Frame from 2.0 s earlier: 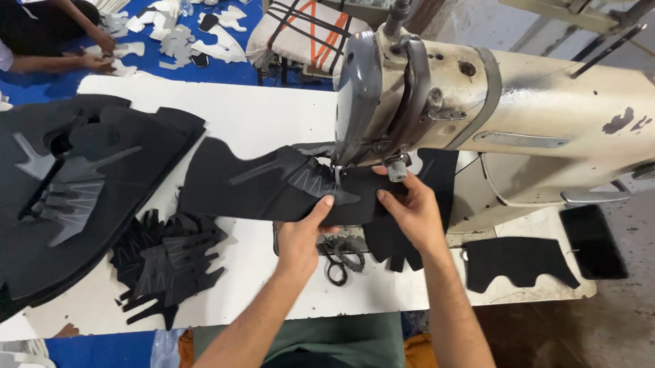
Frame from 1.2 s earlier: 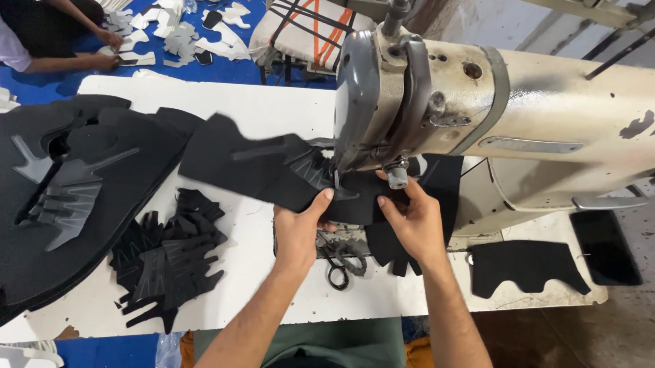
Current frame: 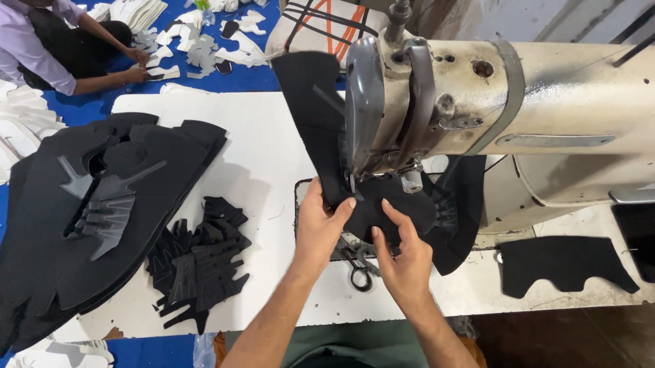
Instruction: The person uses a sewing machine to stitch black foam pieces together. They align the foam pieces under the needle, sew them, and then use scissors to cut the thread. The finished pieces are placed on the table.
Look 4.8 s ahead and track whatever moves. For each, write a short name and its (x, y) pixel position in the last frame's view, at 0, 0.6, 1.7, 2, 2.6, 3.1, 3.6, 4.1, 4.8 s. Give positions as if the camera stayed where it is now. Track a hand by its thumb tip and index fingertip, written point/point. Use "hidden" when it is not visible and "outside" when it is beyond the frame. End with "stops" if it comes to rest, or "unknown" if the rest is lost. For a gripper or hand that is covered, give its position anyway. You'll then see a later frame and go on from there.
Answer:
black foam shoe upper with grey overlays: (340, 169) (341, 170) (351, 170) (339, 145) (300, 145) (313, 157) (315, 155) (316, 136) (311, 137)
left hand: (353, 199)/(345, 181) (353, 199)/(345, 177) (346, 180)/(343, 165) (339, 176)/(330, 156) (315, 168)/(307, 155) (327, 173)/(314, 154) (331, 176)/(321, 157) (339, 183)/(328, 164) (336, 183)/(327, 161)
right hand: (374, 229)/(387, 203) (373, 230)/(386, 203) (357, 235)/(375, 198) (372, 210)/(380, 181) (394, 170)/(396, 162) (445, 160)/(433, 156) (402, 135)/(406, 114) (365, 137)/(373, 99) (363, 142)/(375, 104)

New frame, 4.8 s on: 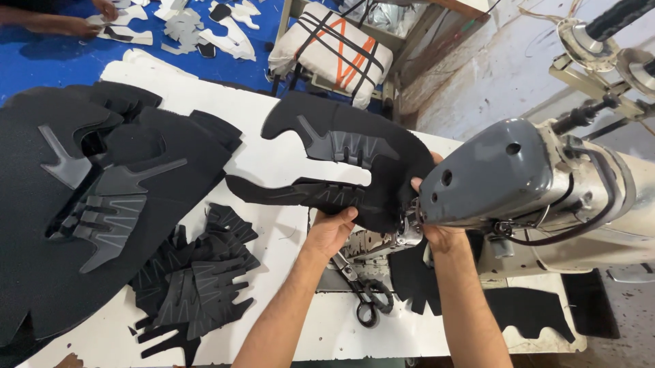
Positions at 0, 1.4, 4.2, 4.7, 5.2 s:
black foam shoe upper with grey overlays: (346, 164) (351, 159) (364, 201) stops
black foam shoe upper with grey overlays: (92, 199) (92, 199) (92, 199) (92, 199) (93, 161)
right hand: (411, 185)/(425, 152) (442, 197)/(443, 180) (359, 341)/(353, 328) outside unknown

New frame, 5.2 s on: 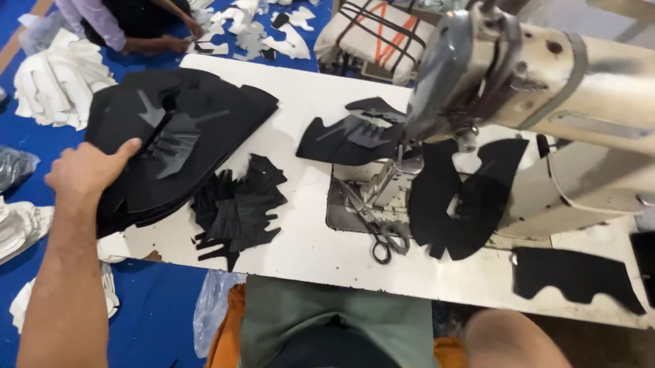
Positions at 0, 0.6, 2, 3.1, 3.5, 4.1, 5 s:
black foam shoe upper with grey overlays: (164, 141) (177, 149) (380, 250) (375, 251) (372, 251) stops
grey ribbed overlay piece: (241, 222) (241, 222) (234, 232) (359, 274) stops
left hand: (138, 144)/(84, 150) (133, 147)/(100, 139) (258, 218)/(231, 213) (347, 266)/(344, 268) (346, 261)/(344, 265) (347, 262)/(345, 266) (353, 259)/(350, 249)

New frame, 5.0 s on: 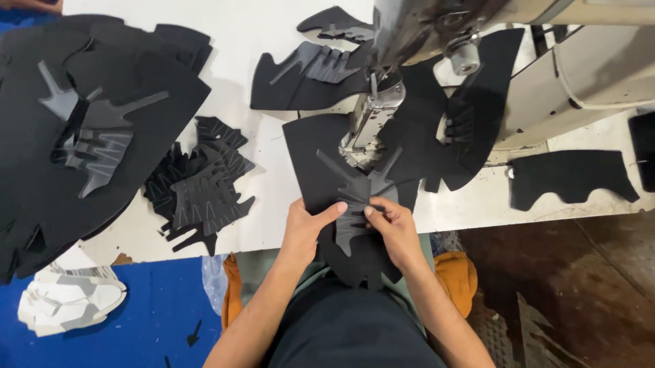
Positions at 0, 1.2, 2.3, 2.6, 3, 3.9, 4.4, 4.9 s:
grey ribbed overlay piece: (352, 220) (348, 217) (343, 215) (341, 209) (343, 207) (346, 217) stops
left hand: (342, 208)/(338, 195) (336, 203)/(334, 196) (331, 223)/(325, 207) (332, 226)/(324, 209) (337, 224)/(328, 208) (335, 210)/(331, 200) stops
right hand: (369, 209)/(362, 203) (360, 204)/(354, 201) (360, 202)/(351, 198) (351, 213)/(349, 191) (350, 212)/(352, 189) (365, 219)/(359, 197) (364, 201)/(355, 200) (362, 221)/(353, 197)

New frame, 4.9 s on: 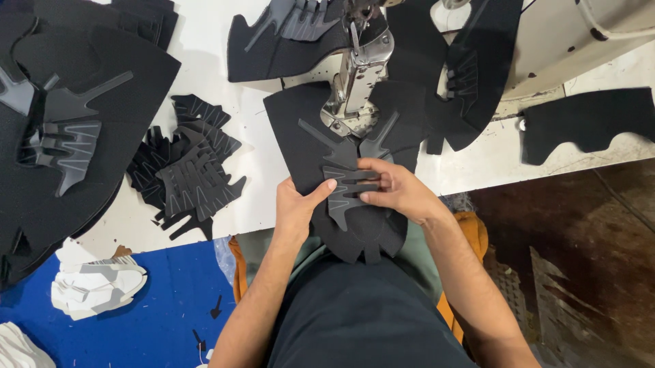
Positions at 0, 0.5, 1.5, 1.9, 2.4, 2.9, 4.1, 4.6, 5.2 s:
black foam shoe upper with grey overlays: (354, 164) (353, 164) (352, 172) (356, 169) (355, 171) (353, 171) (353, 169) (356, 174) (349, 178)
grey ribbed overlay piece: (346, 191) (345, 192) (334, 200) (336, 201) (333, 201) (334, 201) (342, 196) (349, 206) (338, 204)
left hand: (334, 185)/(328, 173) (333, 184)/(328, 172) (321, 191)/(321, 175) (321, 195)/(318, 177) (318, 194)/(316, 178) (319, 194)/(316, 176) (328, 191)/(323, 179) (338, 198)/(335, 184) (321, 197)/(319, 176)
right hand: (361, 196)/(350, 170) (366, 201)/(353, 167) (404, 186)/(398, 185) (410, 196)/(413, 166) (423, 190)/(414, 167) (444, 178)/(418, 166) (435, 164)/(422, 156) (361, 198)/(360, 173) (465, 149)/(440, 141)

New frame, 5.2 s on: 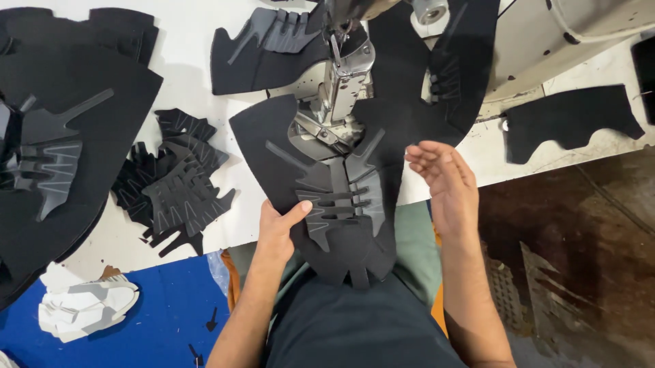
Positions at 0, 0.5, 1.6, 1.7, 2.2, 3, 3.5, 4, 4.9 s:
black foam shoe upper with grey overlays: (336, 186) (341, 183) (372, 172) (369, 163) (337, 137) (340, 102) (337, 98) (341, 107) (341, 96)
grey ribbed overlay piece: (325, 212) (335, 218) (357, 221) (343, 200) (315, 151) (316, 103) (316, 102) (341, 110) (339, 109)
left hand: (308, 206)/(305, 185) (324, 210)/(319, 197) (360, 194)/(356, 171) (359, 174)/(359, 152) (335, 124)/(339, 110) (330, 70)/(336, 58) (332, 66)/(335, 50) (343, 107)/(342, 95) (359, 123)/(347, 85)
right hand: (445, 151)/(421, 145) (343, 208)/(342, 194) (382, 212)/(378, 211) (375, 197)/(371, 202) (352, 150)/(348, 169) (353, 94)/(351, 115) (351, 90)/(350, 114) (375, 91)/(361, 112) (376, 88)/(353, 104)

